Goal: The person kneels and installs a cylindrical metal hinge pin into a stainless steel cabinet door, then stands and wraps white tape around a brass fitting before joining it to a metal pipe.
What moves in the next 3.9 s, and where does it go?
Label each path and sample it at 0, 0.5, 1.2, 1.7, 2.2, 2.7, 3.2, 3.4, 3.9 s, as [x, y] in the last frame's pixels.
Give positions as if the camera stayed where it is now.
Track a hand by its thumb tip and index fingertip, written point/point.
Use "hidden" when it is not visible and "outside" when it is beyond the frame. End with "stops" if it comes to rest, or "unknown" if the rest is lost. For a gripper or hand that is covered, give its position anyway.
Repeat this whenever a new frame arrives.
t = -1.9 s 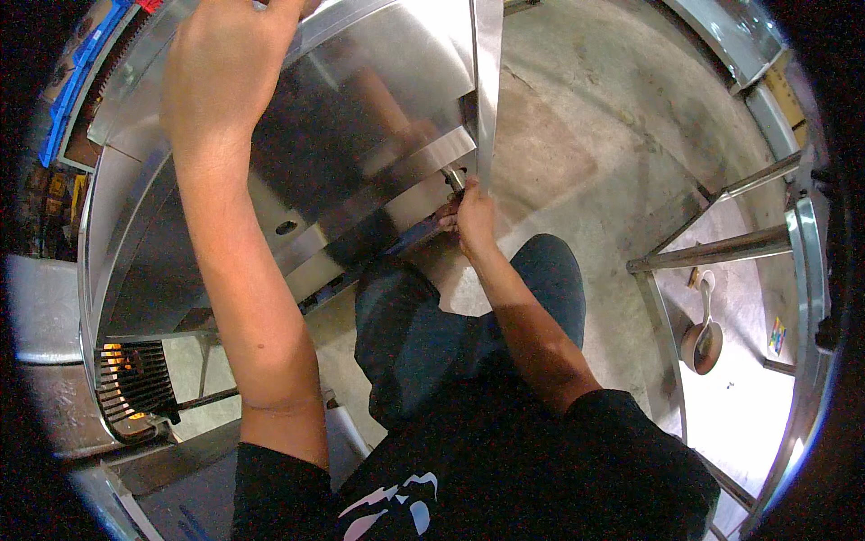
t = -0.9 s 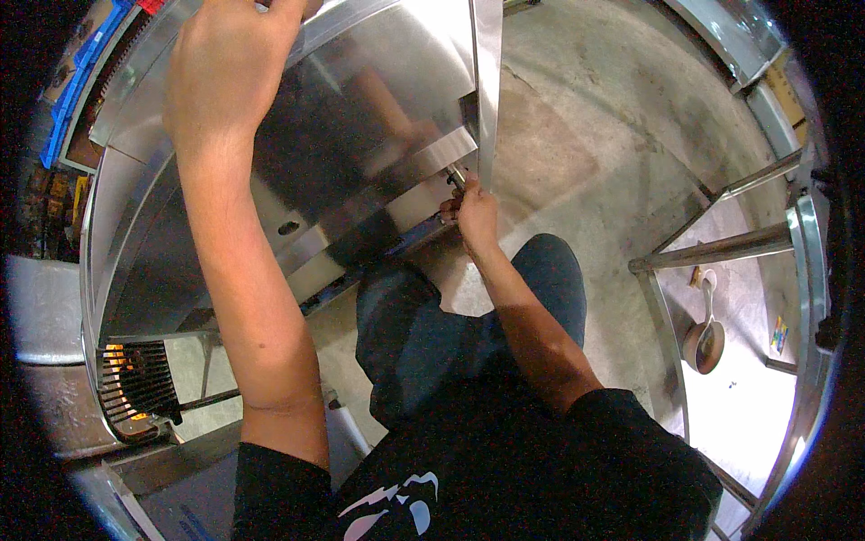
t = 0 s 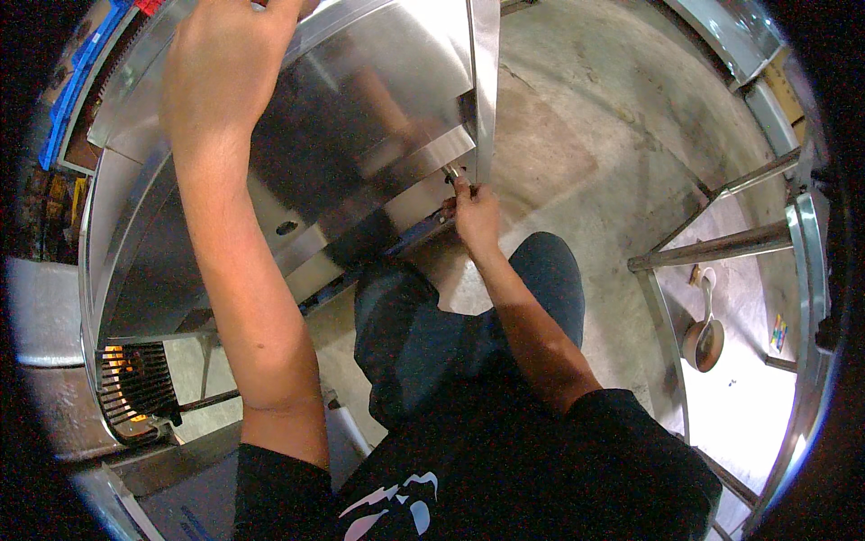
short steel pipe with white-taped end: [456, 179] [459, 180] [457, 174] [453, 177] [453, 178] [458, 182] [479, 206] [455, 246] [441, 216]
left hand: outside/[267, 8] outside/[266, 5] outside outside outside outside outside outside/[260, 3] [342, 6]/[270, 9]
right hand: [458, 179]/[459, 189] [478, 174]/[452, 193] [458, 171]/[459, 180] [471, 170]/[446, 189] [469, 171]/[444, 190] [453, 188]/[459, 195] [483, 207]/[499, 197] [450, 213]/[459, 188] [423, 195]/[419, 187]

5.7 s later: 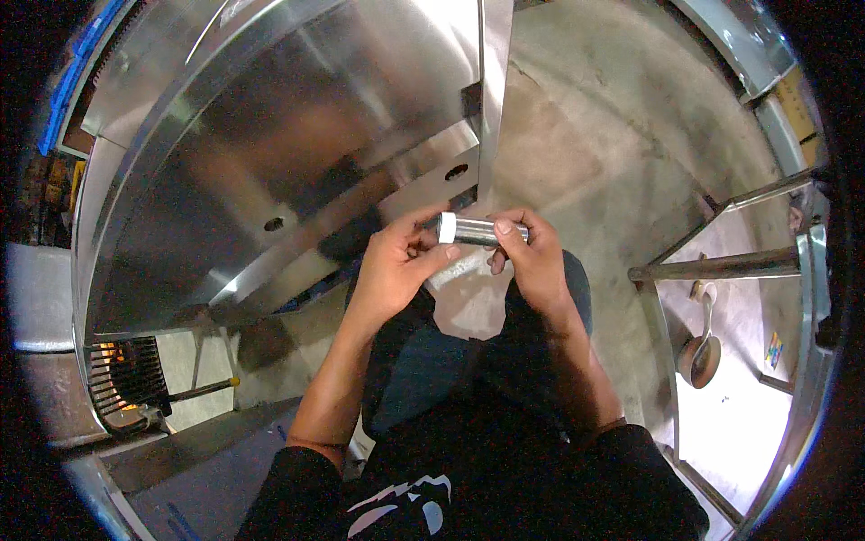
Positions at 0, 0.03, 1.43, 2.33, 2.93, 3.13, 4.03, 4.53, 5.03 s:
short steel pipe with white-taped end: [481, 231] [480, 232] [460, 252] [448, 256] [443, 251] [446, 254] [464, 283] [476, 273] [463, 267]
left hand: [455, 247]/[444, 206] [454, 250]/[442, 209] [415, 253]/[420, 255] [391, 257]/[404, 264] [401, 252]/[416, 262] [401, 260]/[422, 271] [396, 243]/[425, 259] [439, 291]/[429, 250] [427, 278]/[423, 247]
right hand: [498, 218]/[493, 218] [498, 220]/[493, 222] [468, 270]/[471, 241] [460, 276]/[453, 258] [466, 284]/[447, 268] [469, 288]/[452, 273] [496, 294]/[477, 286] [493, 284]/[485, 249] [484, 286]/[468, 261]

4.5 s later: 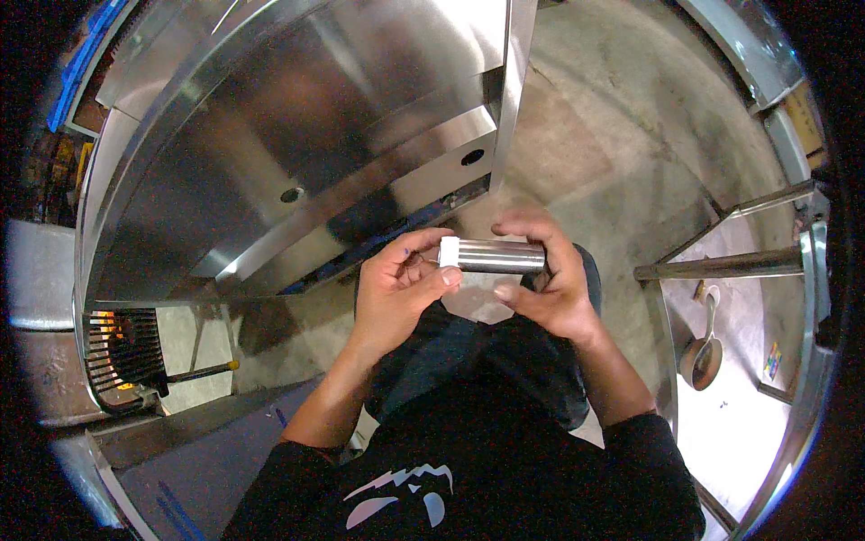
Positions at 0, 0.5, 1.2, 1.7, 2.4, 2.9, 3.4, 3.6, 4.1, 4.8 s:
short steel pipe with white-taped end: [492, 256] [479, 251] [487, 233] [498, 223] [482, 233] [480, 241] [477, 260] [480, 258] [491, 195] [478, 169]
left hand: [454, 273]/[445, 233] [443, 260]/[439, 230] [434, 251]/[440, 240] [432, 248]/[438, 244] [436, 240]/[440, 227] [454, 244]/[449, 181] [462, 214]/[458, 198] [471, 213]/[459, 187] outside outside
right hand: [509, 267]/[503, 232] [499, 269]/[483, 246] [518, 247]/[492, 227] [543, 231]/[497, 228] [491, 264]/[502, 221] [522, 242]/[487, 238] [485, 282]/[487, 242] [498, 269]/[481, 254] [508, 198]/[482, 208] [489, 160]/[470, 170]

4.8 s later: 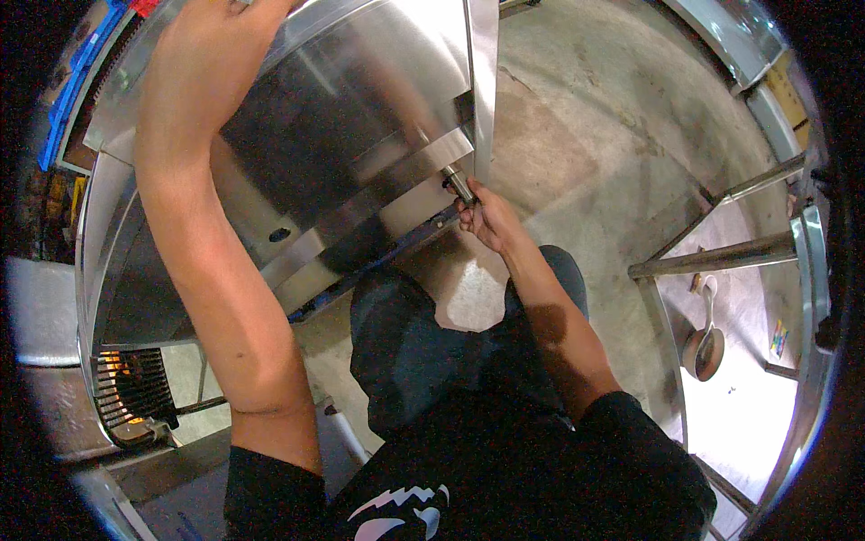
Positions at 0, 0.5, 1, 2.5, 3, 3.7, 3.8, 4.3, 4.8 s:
right hand: [472, 178]/[453, 190] [466, 173]/[450, 184] [462, 175]/[453, 181] [455, 191]/[472, 184] [463, 183]/[470, 181] [454, 192]/[473, 183] stops

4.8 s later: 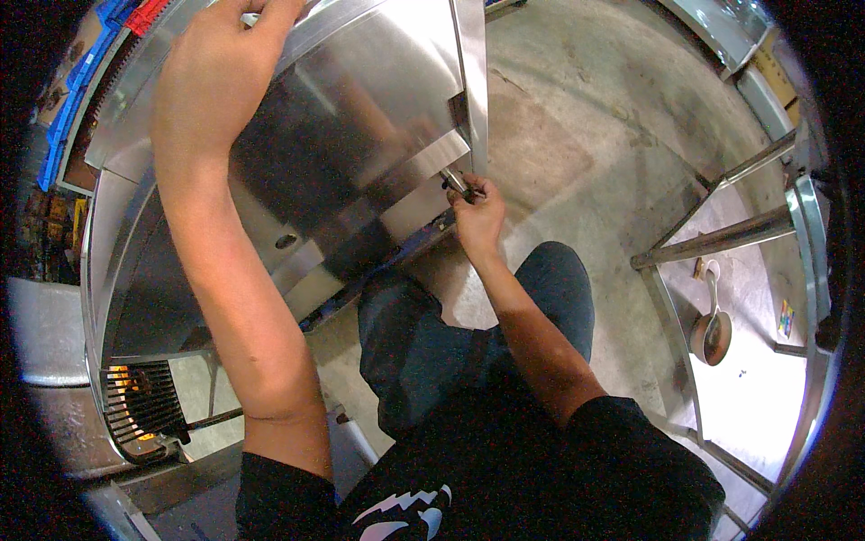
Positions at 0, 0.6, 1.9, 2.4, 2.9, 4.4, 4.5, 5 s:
left hand: outside/[274, 7] outside/[271, 4] outside outside/[270, 1] outside/[272, 0] outside/[257, 13] stops
right hand: [454, 190]/[466, 181] [466, 176]/[462, 188] [467, 171]/[450, 183] [459, 173]/[451, 181] [465, 173]/[448, 185] [459, 179]/[468, 184] stops

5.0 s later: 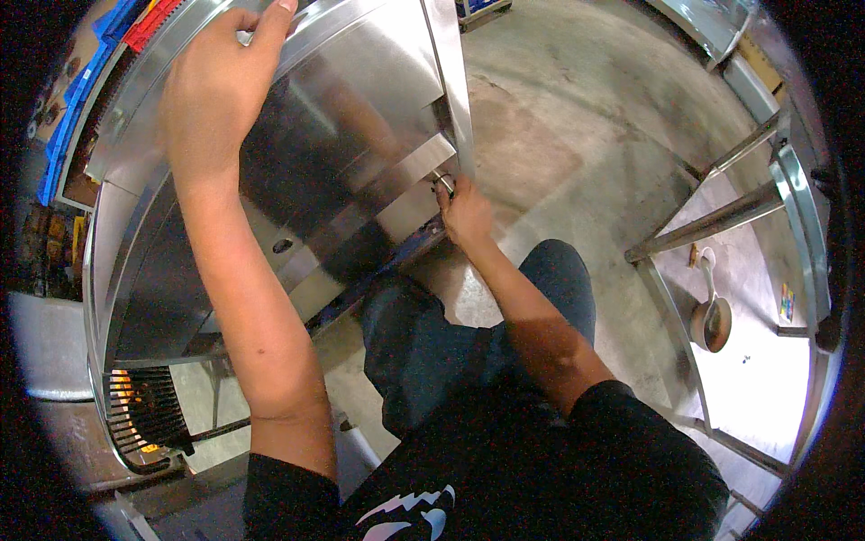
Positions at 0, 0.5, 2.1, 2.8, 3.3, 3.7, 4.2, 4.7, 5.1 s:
left hand: outside/[252, 27] outside/[249, 25] [280, 2]/[253, 19] [276, 9]/[252, 23] stops
right hand: [442, 180]/[455, 188] [446, 179]/[457, 189] [452, 169]/[453, 186] [446, 176]/[455, 191] [459, 168]/[449, 184] [458, 168]/[444, 181] [444, 179]/[454, 188] [447, 176]/[458, 184] [452, 174]/[430, 193]

